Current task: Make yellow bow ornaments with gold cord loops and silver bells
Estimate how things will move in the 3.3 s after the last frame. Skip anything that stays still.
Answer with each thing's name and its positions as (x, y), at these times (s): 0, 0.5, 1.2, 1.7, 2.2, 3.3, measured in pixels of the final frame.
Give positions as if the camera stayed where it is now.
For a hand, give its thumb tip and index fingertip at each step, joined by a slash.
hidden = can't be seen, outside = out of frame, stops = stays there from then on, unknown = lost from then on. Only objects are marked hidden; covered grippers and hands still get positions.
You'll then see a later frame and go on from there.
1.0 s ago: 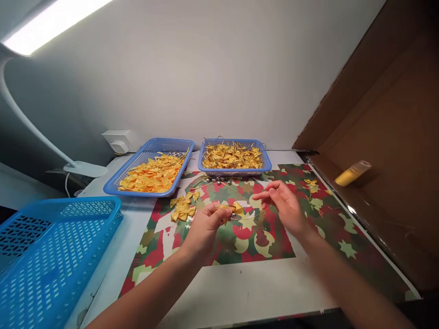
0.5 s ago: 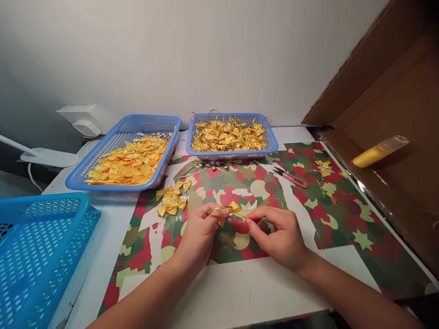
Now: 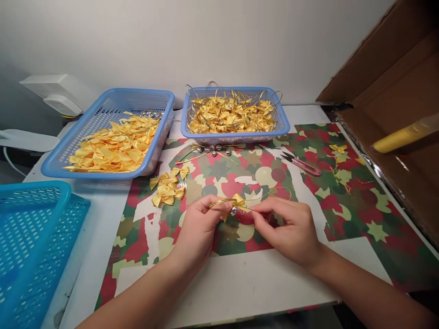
yellow bow with gold loop and silver bell: (235, 204) (236, 206) (238, 208) (240, 211) (240, 210) (242, 213)
left hand: (235, 202)/(226, 213) (234, 203)/(225, 215) (237, 206)/(228, 214) (238, 210)/(229, 219) stops

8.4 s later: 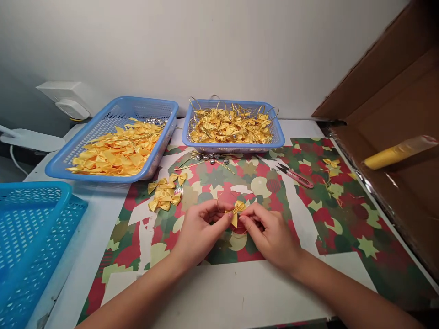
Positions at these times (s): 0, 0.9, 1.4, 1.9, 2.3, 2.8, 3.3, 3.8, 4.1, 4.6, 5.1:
left hand: (236, 213)/(235, 213) (233, 217)/(234, 216) (234, 216)/(232, 215) (235, 216)/(234, 217) (235, 212)/(235, 219) (234, 215)/(235, 222) (232, 216)/(232, 221) (231, 218)/(229, 224) (229, 214)/(229, 225) (229, 216)/(228, 228) (236, 214)/(233, 230)

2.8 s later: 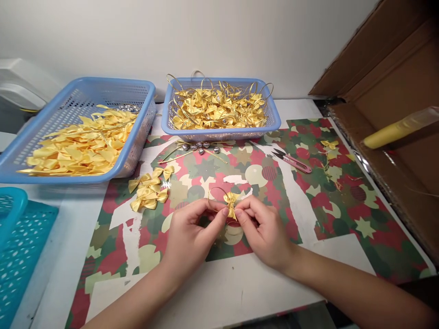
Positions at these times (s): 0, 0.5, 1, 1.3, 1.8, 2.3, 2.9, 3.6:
left hand: (227, 209)/(228, 217) (225, 210)/(225, 216) (224, 213)/(222, 219) (221, 208)/(222, 221) (221, 210)/(221, 224) (229, 209)/(227, 225) (229, 207)/(226, 214) (232, 214)/(223, 220)
right hand: (238, 211)/(239, 222) (237, 212)/(238, 222) (236, 217)/(235, 225) (236, 217)/(236, 226) (236, 216)/(237, 227) (235, 215)/(236, 225) (238, 215)/(233, 223) (233, 216)/(231, 228)

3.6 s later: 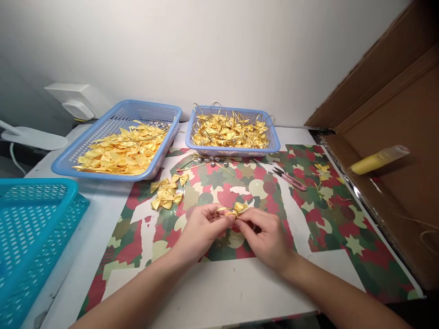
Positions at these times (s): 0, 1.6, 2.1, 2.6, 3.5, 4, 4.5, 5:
yellow bow with gold loop and silver bell: (237, 210) (222, 208) (227, 209) (230, 211) (223, 214) (217, 217) stops
needle with yellow thread: (237, 218) hidden hidden (233, 201) hidden (257, 156) (252, 145) (230, 160)
left hand: (238, 216)/(229, 222) (218, 213)/(216, 218) (227, 207)/(222, 212) (228, 204)/(230, 203) unknown

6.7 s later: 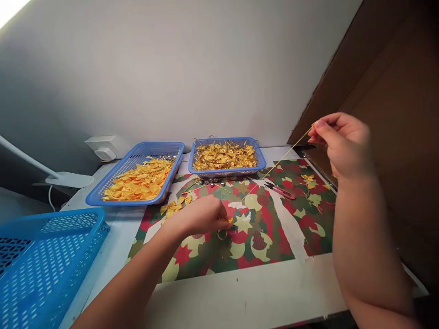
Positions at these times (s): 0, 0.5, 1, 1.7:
yellow bow with gold loop and silver bell: (228, 223) (241, 220) stops
needle with yellow thread: (281, 160) (287, 140) (272, 144) (245, 154)
left hand: (231, 224)/(223, 232) (238, 211)/(244, 214) (279, 165)/(286, 172) (238, 135)/(249, 145)
right hand: (313, 124)/(314, 127) (297, 127)/(296, 132) (274, 135)/(276, 142) (251, 199)/(248, 193)

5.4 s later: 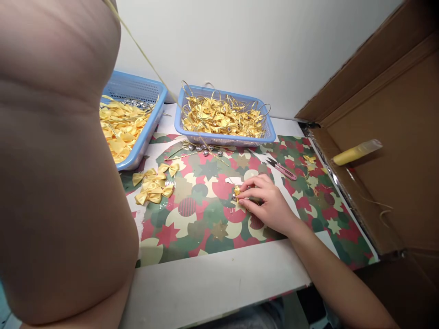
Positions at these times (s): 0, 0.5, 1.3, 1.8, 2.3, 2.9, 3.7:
yellow bow with gold loop and silver bell: (237, 194) (236, 194) (248, 187) (250, 185) (253, 189) (251, 191) (252, 187)
right hand: (240, 198)/(237, 202) (240, 197)/(237, 202) (250, 188)/(249, 195) (253, 187)/(250, 193) (253, 193)/(252, 190) (253, 189)/(252, 194) (256, 189)/(258, 194)

